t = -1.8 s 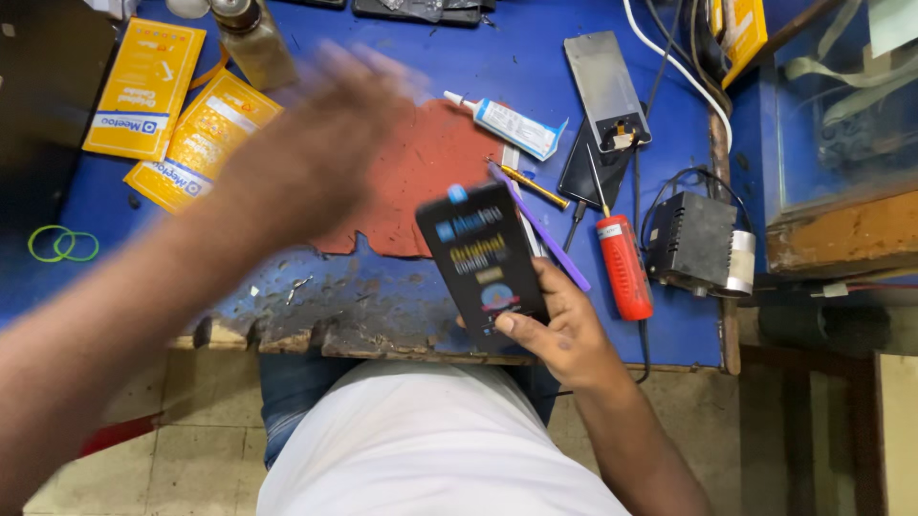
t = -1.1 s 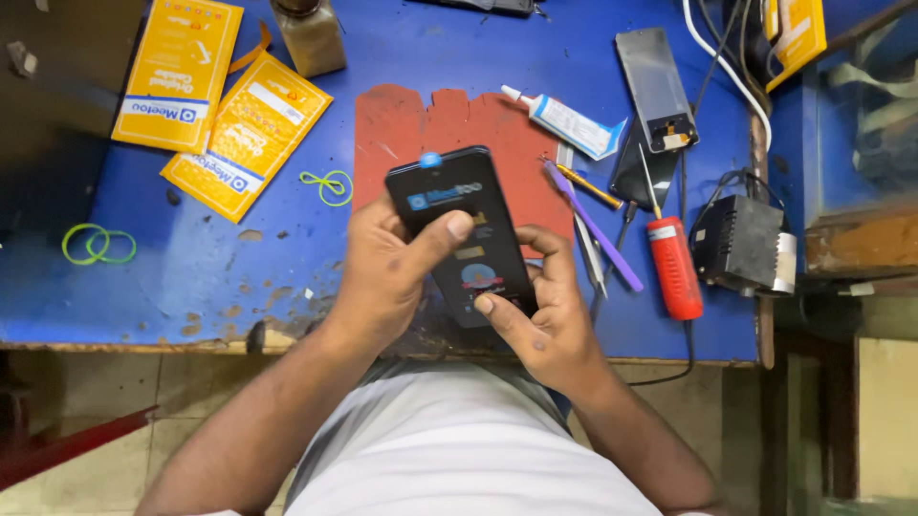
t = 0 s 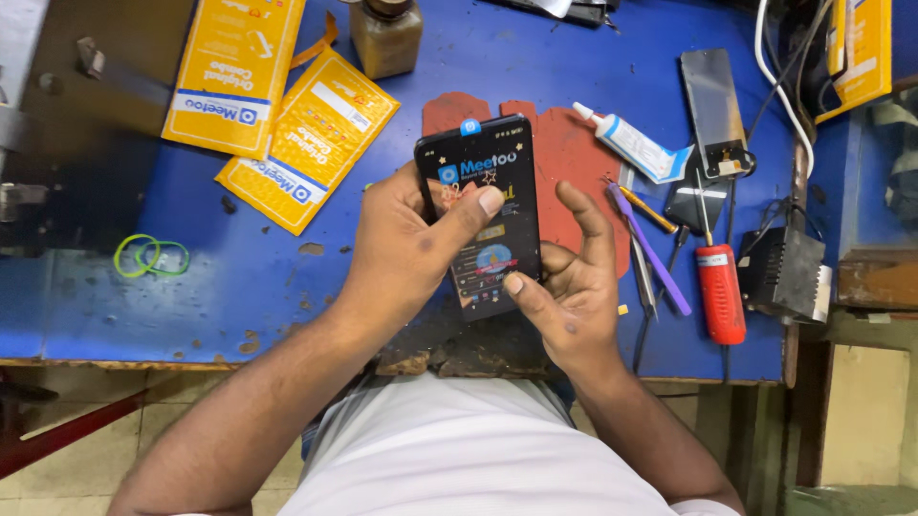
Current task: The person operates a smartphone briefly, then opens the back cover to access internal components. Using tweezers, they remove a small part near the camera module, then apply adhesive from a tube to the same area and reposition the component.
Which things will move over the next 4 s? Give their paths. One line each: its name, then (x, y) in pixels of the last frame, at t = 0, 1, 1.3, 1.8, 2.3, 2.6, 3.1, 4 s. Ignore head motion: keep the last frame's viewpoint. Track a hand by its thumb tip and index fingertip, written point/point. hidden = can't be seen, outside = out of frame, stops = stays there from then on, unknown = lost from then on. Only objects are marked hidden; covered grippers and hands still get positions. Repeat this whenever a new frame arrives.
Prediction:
black smartphone: (482, 218) (571, 163) (546, 150) (525, 135) (517, 114) (499, 100) (494, 98) (534, 149)
left hand: (488, 199)/(487, 186) (526, 103)/(604, 139) (497, 91)/(588, 118) (468, 81)/(563, 106) (452, 55)/(559, 80) (421, 35)/(545, 60) (418, 36)/(540, 61) (479, 97)/(567, 135)
right hand: (511, 278)/(566, 187) (547, 270)/(554, 221) (617, 154)/(642, 82) (578, 187)/(599, 150) (567, 193)/(566, 176) (536, 240)/(517, 222) (547, 249)/(529, 229) (584, 191)/(594, 119)

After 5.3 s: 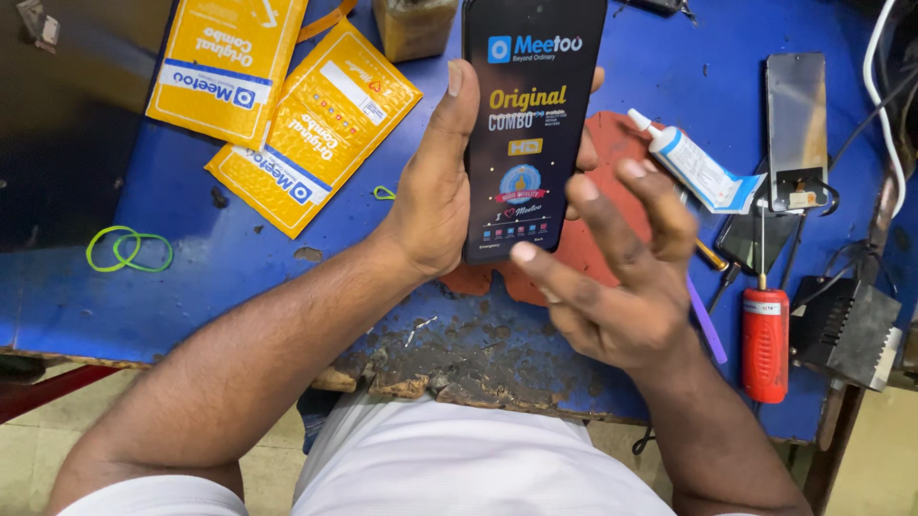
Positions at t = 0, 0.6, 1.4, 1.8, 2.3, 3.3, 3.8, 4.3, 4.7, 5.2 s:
black smartphone: (525, 126) (531, 138) (536, 140) (542, 143) (529, 133) (554, 158) (548, 158) (516, 124) stops
left hand: (443, 65)/(578, 86) (458, 81)/(578, 101) (458, 86)/(581, 109) (471, 89)/(579, 90) (453, 79)/(566, 80) (491, 106)/(603, 128) (486, 100)/(592, 121) (424, 42)/(573, 79) (421, 43)/(567, 81) (435, 53)/(573, 82)
right hand: (539, 267)/(516, 252) (587, 229)/(576, 200) (553, 234)/(561, 186) (507, 263)/(517, 202) (534, 242)/(530, 207) (573, 228)/(589, 174) (546, 254)/(568, 196) (572, 278)/(543, 261) (566, 268)/(535, 256) (511, 277)/(502, 249)

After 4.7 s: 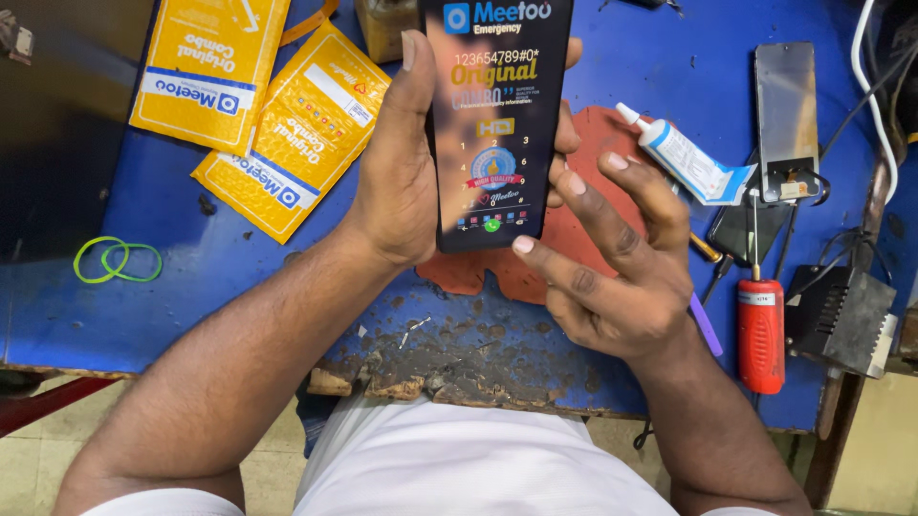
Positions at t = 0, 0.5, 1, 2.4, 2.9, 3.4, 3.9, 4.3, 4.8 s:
black smartphone: (496, 115) (504, 115) (513, 128) (588, 165) (528, 151) (507, 246) (505, 238) (520, 246) (520, 246)
phone screen panel with yellow backing: hidden hidden hidden hidden (628, 185) (718, 257) (694, 257) (689, 257) (663, 281)
left hand: (391, 31)/(547, 66) (407, 41)/(553, 66) (438, 63)/(582, 93) (622, 261)/(600, 96) (578, 283)/(520, 82) (507, 311)/(476, 184) (411, 258)/(410, 180) (371, 226)/(401, 195) (318, 168)/(307, 143)
right hand: (556, 258)/(523, 247) (500, 269)/(488, 240) (588, 223)/(590, 195) (524, 247)/(532, 201) (572, 271)/(643, 142) (673, 312)/(730, 208) (727, 292)/(762, 242) (746, 288)/(787, 248) (751, 292)/(786, 250)

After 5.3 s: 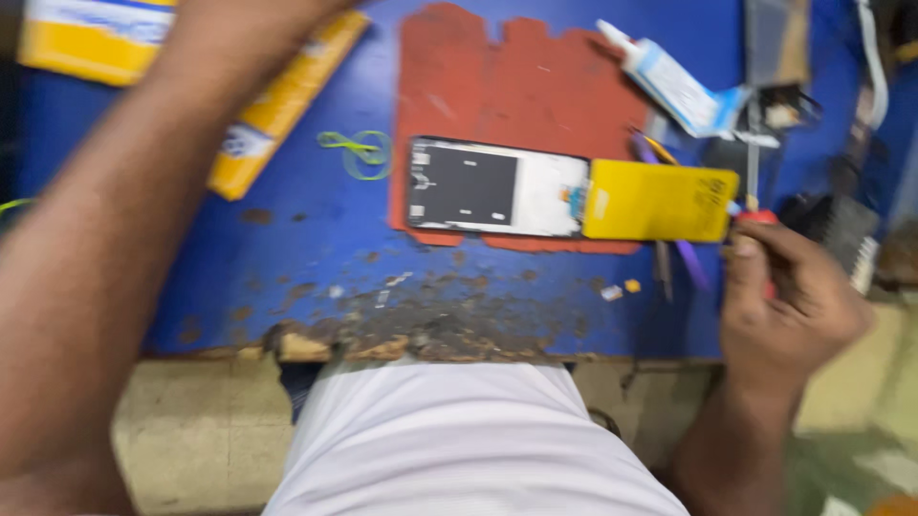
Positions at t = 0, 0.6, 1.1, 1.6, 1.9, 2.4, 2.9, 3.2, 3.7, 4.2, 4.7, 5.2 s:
black smartphone: (498, 189) (498, 189) (498, 189) (498, 189) (482, 200) (487, 215) (491, 220) (492, 222) (494, 225) (497, 227) (501, 231) (506, 230)
metal tweezers: (663, 264) (681, 265) (642, 334) (720, 310) (539, 108) (435, 110) (433, 116) (432, 119) (426, 125) (431, 123) stops
left hand: (383, 31)/(345, 3) (343, 69)/(330, 41) (122, 194)/(115, 154) (301, 271)/(300, 261) (387, 268)/(363, 225) stops
right hand: (752, 232)/(756, 228) (667, 284)/(687, 252) (676, 363)/(677, 334) (715, 300)/(748, 277) (504, 140)/(507, 127) (424, 136)/(405, 143) (425, 138)/(401, 144) (435, 147)/(405, 155) (427, 149)/(399, 159) (432, 156)/(404, 162) (424, 161)/(399, 172) (437, 161)/(405, 172)

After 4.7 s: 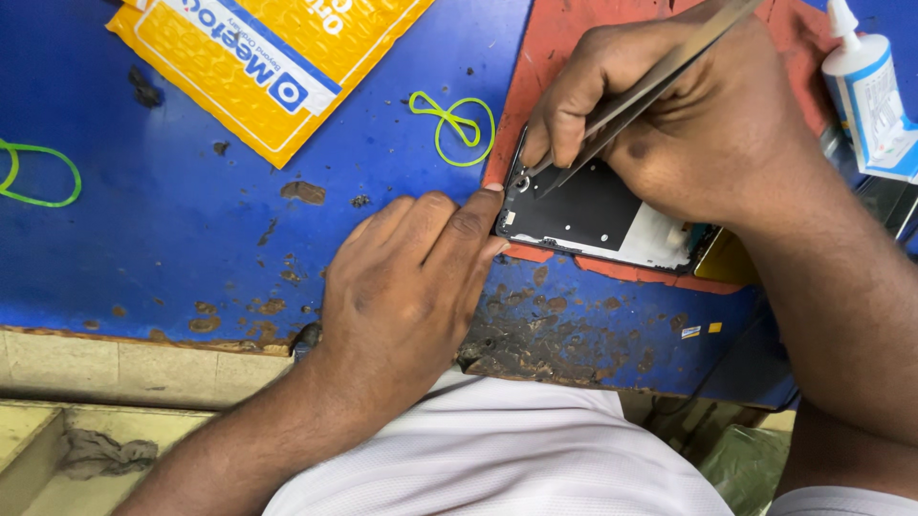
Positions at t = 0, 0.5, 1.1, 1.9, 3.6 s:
black smartphone: (597, 209) (599, 209) (600, 210) (600, 211) (634, 207)
left hand: (500, 251)/(496, 189) (502, 254)/(497, 191) (500, 253)/(498, 189) (501, 255)/(496, 192) (354, 259)/(378, 230)
right hand: (594, 128)/(575, 145) (610, 133)/(581, 146) (593, 125)/(582, 147) (597, 138)/(585, 156) (900, 228)/(870, 233)

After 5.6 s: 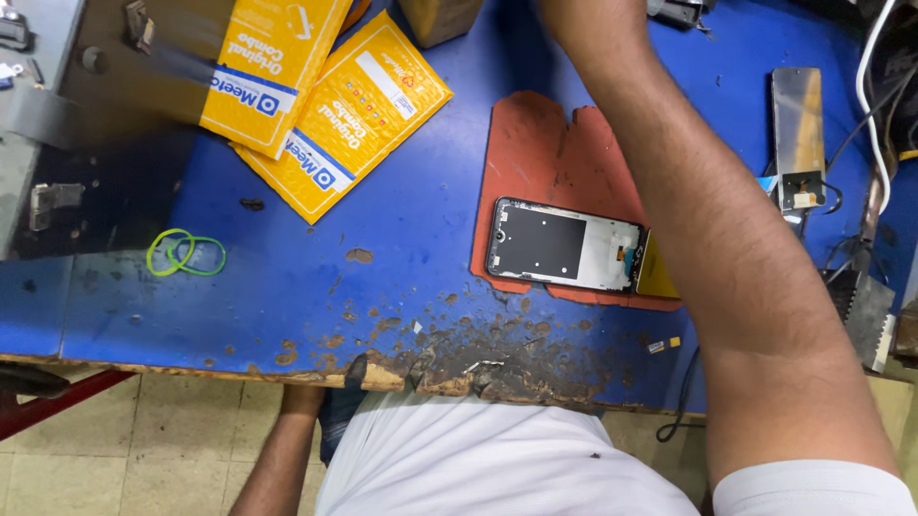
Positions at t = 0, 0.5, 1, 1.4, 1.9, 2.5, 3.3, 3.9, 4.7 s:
black smartphone: (564, 247) (564, 247) (564, 247) (564, 247) (564, 247) (564, 247) (548, 237) stops
metal tweezers: hidden hidden (641, 21) (660, 143) outside outside (629, 179) (646, 225) (657, 240)
left hand: (325, 318)/(333, 311) (332, 348)/(328, 332) (403, 295)/(390, 258) (412, 244)/(393, 262) (370, 229)/(365, 190) (380, 238)/(383, 205) (476, 242)/(482, 211) (456, 235)/(467, 228) (452, 243)/(467, 226)

